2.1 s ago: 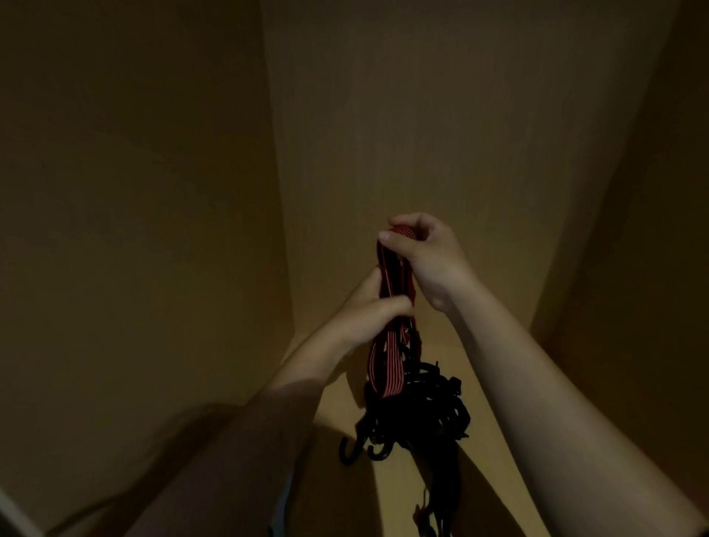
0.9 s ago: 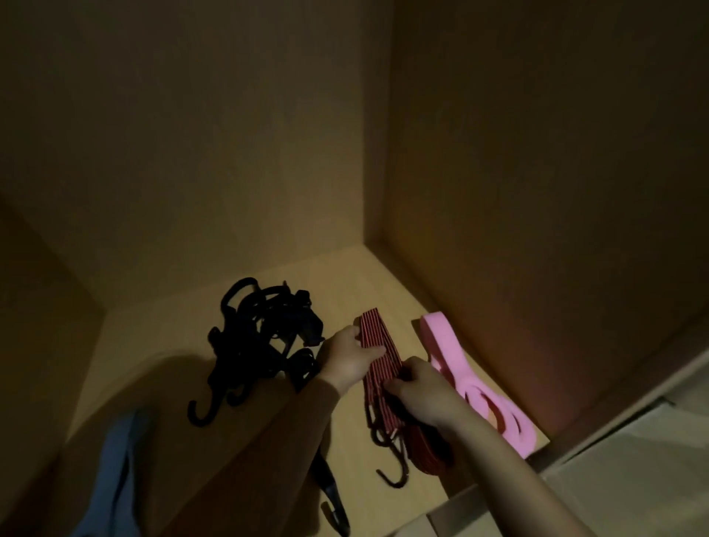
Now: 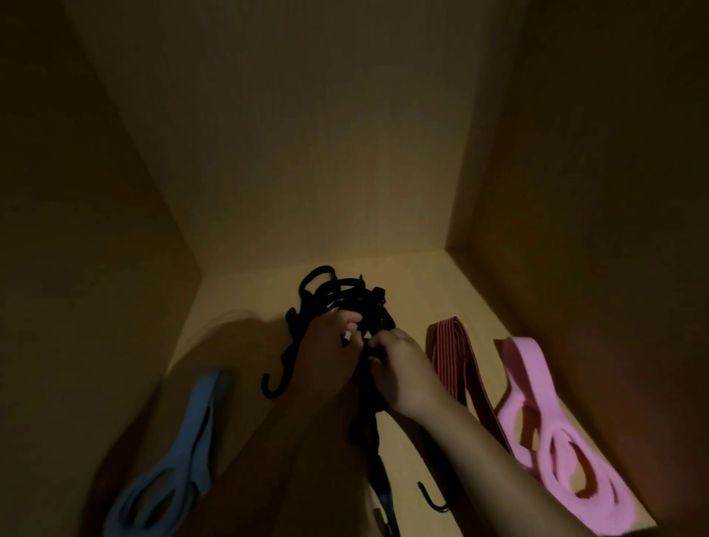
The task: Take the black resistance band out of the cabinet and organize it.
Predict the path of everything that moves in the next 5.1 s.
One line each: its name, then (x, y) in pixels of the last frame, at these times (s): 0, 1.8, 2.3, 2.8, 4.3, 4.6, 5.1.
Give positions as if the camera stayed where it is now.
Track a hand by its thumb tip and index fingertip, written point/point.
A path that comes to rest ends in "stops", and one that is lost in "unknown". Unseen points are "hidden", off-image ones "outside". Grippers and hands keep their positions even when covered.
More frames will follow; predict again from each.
black hooked resistance band: (366, 382) (364, 383) (397, 369) (397, 390) (368, 519) stops
left hand: (354, 325)/(361, 313) (320, 370)/(329, 361) (363, 327)/(362, 348) (395, 354)/(406, 330) (356, 377)/(353, 388) (339, 369)/(329, 357) (321, 344)/(321, 334)
right hand: (371, 349)/(364, 342) (381, 349)/(372, 327) (436, 305)/(426, 316) (405, 312)/(384, 340) (406, 388)/(403, 418) (416, 364)/(400, 371) (395, 367)/(385, 361)

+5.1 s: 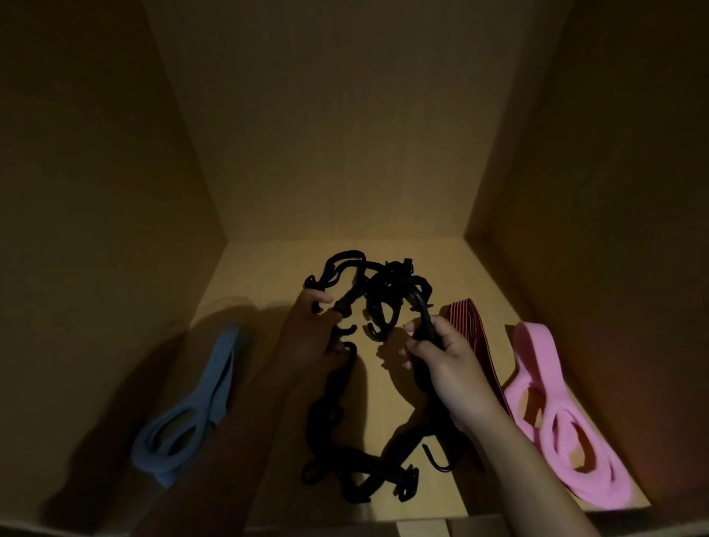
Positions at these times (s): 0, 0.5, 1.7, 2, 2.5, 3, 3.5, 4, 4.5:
black hooked resistance band: (392, 288) (392, 288) (392, 288) (392, 288) (392, 288) (394, 298) (386, 297) (389, 282) (368, 269)
black hooked resistance band: (371, 467) (353, 443) (339, 223) (336, 241) (332, 329) (335, 380) (329, 380) (341, 351) (329, 332)
black hooked resistance band: (338, 266) (349, 292) (287, 209) (310, 248) (300, 322) (309, 388) (300, 389) (314, 358) (304, 338)
left hand: (336, 311)/(336, 302) (361, 243)/(358, 263) (363, 68)/(378, 82) (362, 138)/(378, 149) (348, 222)/(327, 232) (363, 302)/(357, 322) (353, 296)/(349, 314) (357, 260)/(365, 255) (348, 201)/(356, 204)
right hand: (407, 335)/(398, 327) (363, 282)/(358, 283) outside (302, 10)/(296, 43) (337, 173)/(329, 208) (378, 331)/(389, 324) (388, 319)/(387, 317) (363, 203)/(378, 229) (364, 155)/(355, 166)

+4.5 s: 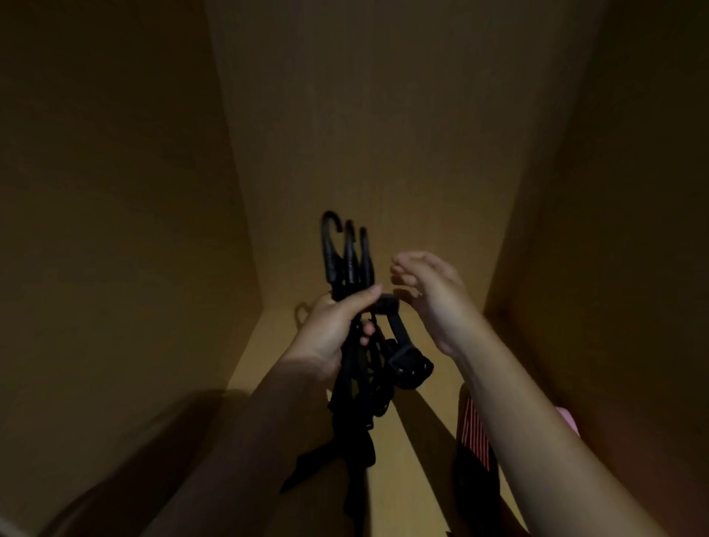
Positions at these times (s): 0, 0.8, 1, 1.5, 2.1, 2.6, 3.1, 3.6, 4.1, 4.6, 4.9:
black hooked resistance band: (401, 354) (358, 276) (365, 273) (350, 270) (374, 290) (389, 298) (384, 291) (374, 291) (403, 266) (391, 328) outside
black hooked resistance band: (360, 404) (333, 361) (337, 367) (332, 359) (346, 371) (338, 373) (346, 380) (341, 375) (341, 389) (320, 434) outside
black hooked resistance band: (346, 410) (318, 367) (317, 367) (318, 365) (333, 376) (323, 379) (325, 380) (327, 381) (325, 395) (296, 444) outside
left hand: (381, 289)/(387, 290) (302, 234)/(316, 242) (300, 248)/(326, 261) (305, 224)/(325, 236) (348, 239)/(371, 254) (348, 252)/(352, 276) (340, 243)/(355, 264) (325, 238)/(343, 254) (398, 268)/(407, 275) (394, 307)/(387, 334) (444, 431)/(434, 490)
right hand: (395, 254)/(388, 262) (379, 346)/(381, 359) (386, 321)/(386, 328) (382, 364)/(393, 387) (364, 315)/(374, 299) (401, 278)/(396, 283) (389, 301)/(406, 312) (366, 317)/(367, 327) (399, 247)/(392, 250) (404, 319)/(386, 348) (511, 484)/(546, 408)

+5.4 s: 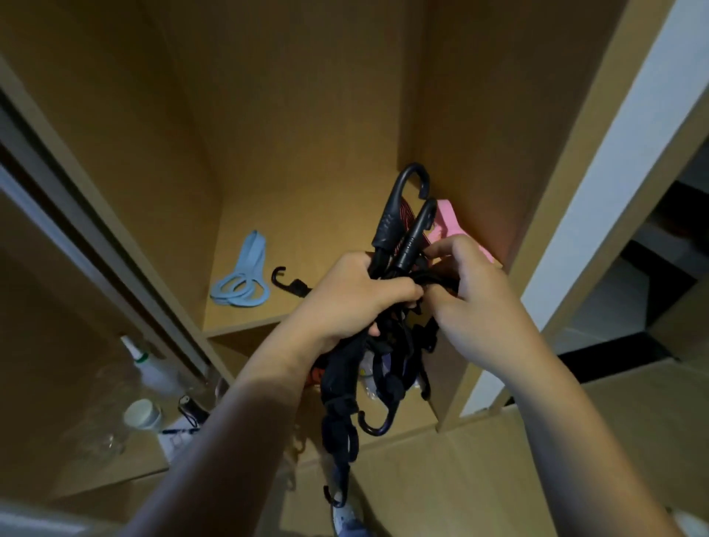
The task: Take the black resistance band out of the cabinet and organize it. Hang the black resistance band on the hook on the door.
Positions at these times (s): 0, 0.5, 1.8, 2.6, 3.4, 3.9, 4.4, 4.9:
black hooked resistance band: (421, 304) (432, 442) hidden hidden hidden hidden hidden hidden
black hooked resistance band: (349, 371) (342, 477) hidden hidden outside outside outside hidden
black hooked resistance band: (336, 382) (316, 497) hidden hidden outside outside outside hidden
left hand: (422, 288)/(417, 296) (434, 408)/(425, 416) unknown
right hand: (422, 277)/(415, 252) (428, 385)/(429, 355) unknown

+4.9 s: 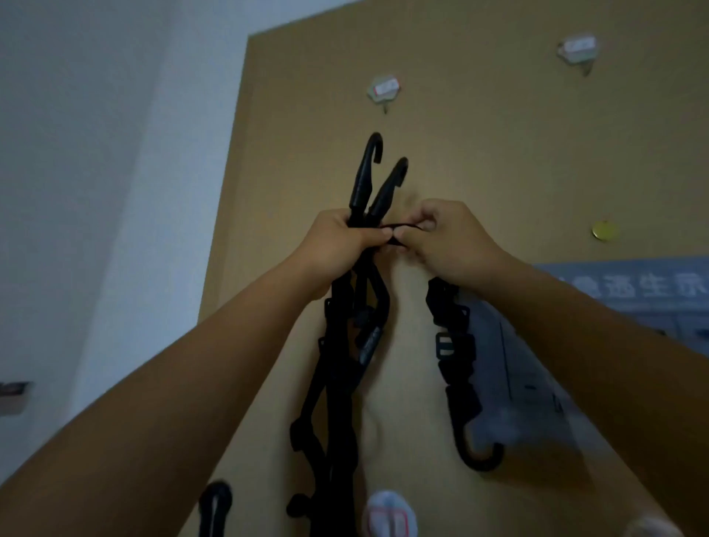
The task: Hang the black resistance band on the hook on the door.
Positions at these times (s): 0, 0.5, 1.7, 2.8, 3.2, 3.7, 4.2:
black hooked resistance band: (421, 266) (400, 137) (403, 123) (381, 188) stops
black hooked resistance band: (338, 410) (310, 284) (347, 271) (357, 414) outside outside outside
black hooked resistance band: (341, 432) (328, 294) (368, 284) (342, 463) outside outside outside
left hand: (390, 232)/(392, 228) (375, 110)/(372, 104) (388, 105)/(372, 98) (351, 240)/(360, 246) (372, 393)/(378, 413) (358, 525)/outside outside
right hand: (394, 226)/(398, 233) (383, 102)/(383, 107) (393, 90)/(397, 92) (345, 283)/(347, 277) (329, 514)/(354, 471) outside outside

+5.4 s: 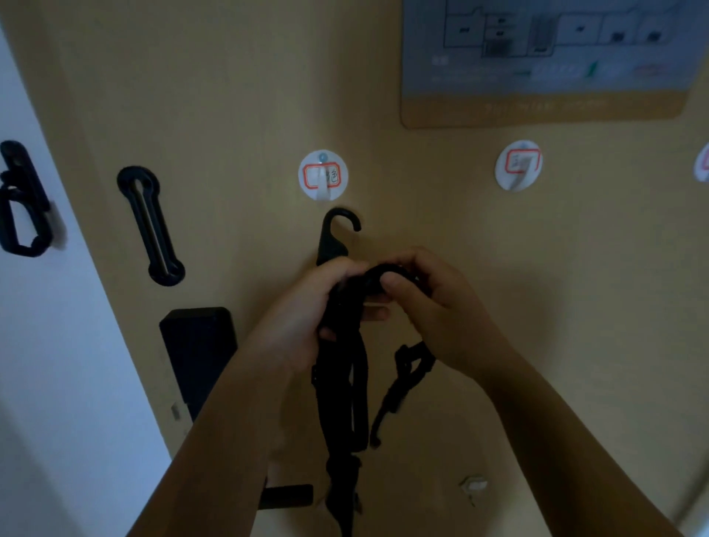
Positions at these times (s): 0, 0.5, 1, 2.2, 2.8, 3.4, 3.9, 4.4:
black hooked resistance band: (377, 282) (413, 258) (465, 160) outside outside outside outside outside
black hooked resistance band: (332, 399) (338, 345) (401, 295) outside outside outside outside (556, 22)
left hand: (374, 264)/(398, 284) (418, 230)/(432, 232) (464, 144)/(447, 155) outside outside unknown
right hand: (380, 271)/(374, 269) (396, 203)/(412, 211) (449, 172)/(450, 169) outside outside outside outside outside

